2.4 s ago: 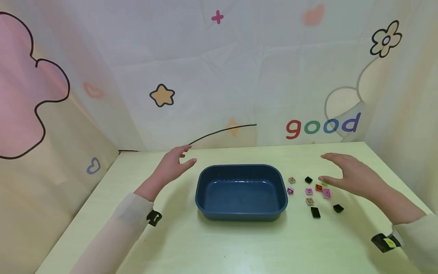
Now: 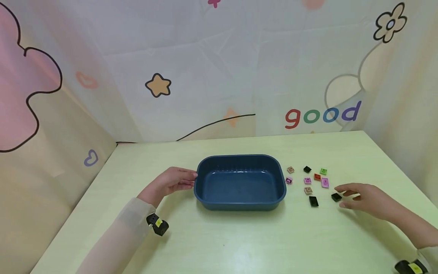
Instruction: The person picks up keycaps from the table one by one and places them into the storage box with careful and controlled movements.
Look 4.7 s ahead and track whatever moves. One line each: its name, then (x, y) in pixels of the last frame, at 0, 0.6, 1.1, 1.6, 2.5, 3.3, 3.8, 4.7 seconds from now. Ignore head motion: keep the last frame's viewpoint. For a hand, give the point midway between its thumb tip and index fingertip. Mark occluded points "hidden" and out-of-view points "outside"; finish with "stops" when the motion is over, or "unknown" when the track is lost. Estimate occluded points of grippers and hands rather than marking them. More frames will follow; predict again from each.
small black keycap: (336, 197) (336, 200) (335, 199) (335, 199) (338, 193) (336, 181) (335, 170) (333, 155)
right hand: (332, 193) (331, 193) (329, 194) (329, 195) (333, 189) (331, 179) (329, 169) (326, 155)

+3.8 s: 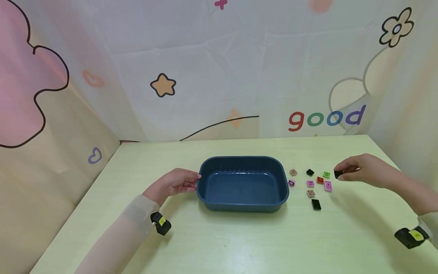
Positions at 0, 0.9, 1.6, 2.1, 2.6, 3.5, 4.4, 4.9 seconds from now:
small black keycap: (338, 174) (336, 158) (322, 149) (309, 144) (295, 139) (267, 141) (240, 151) (231, 160)
right hand: (332, 172) (330, 158) (317, 150) (304, 146) (292, 141) (265, 142) (240, 151) (232, 159)

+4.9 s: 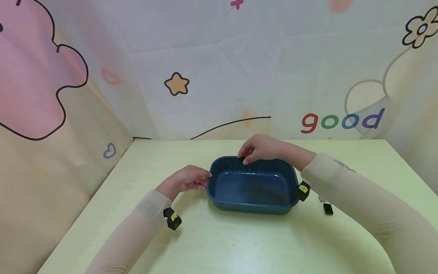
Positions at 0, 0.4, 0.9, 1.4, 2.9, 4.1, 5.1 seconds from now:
small black keycap: (242, 160) (237, 165) (233, 169) (232, 174) (226, 182) stops
right hand: (242, 159) (239, 164) (234, 168) (233, 172) (226, 179) (227, 174) (241, 162)

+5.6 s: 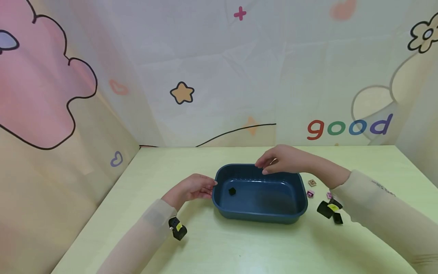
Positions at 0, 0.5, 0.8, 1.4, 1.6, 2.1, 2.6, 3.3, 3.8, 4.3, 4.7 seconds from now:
right hand: (258, 168) (277, 170) (289, 173) (312, 185) (321, 190) (333, 201) (336, 209) (335, 212) (336, 214) (334, 213) (332, 212)

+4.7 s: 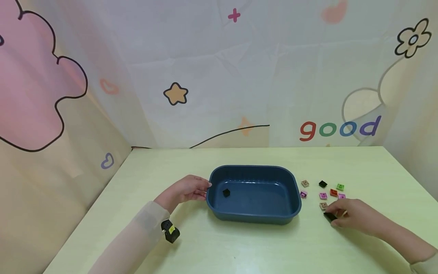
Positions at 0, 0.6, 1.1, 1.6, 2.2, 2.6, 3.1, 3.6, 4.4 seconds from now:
wide black keycap: (330, 217) (331, 216) (333, 212) (335, 207) (331, 198) (327, 186) (314, 176) (306, 168) (292, 159)
right hand: (324, 212) (324, 211) (327, 208) (329, 202) (325, 195) (321, 185) (309, 175) (302, 168) (289, 159)

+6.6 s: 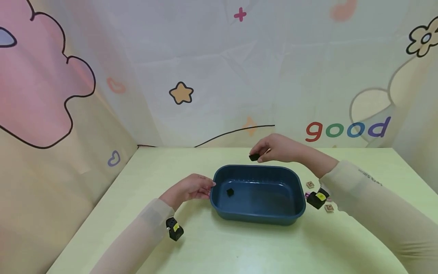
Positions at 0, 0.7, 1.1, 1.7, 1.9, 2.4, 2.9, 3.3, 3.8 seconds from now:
wide black keycap: (255, 157) (246, 158) (241, 161) (236, 171) (235, 174) (232, 182) (238, 185) (240, 188) (241, 192)
right hand: (255, 157) (247, 159) (242, 161) (238, 170) (236, 172) (234, 179) (239, 182) (241, 185) (242, 188)

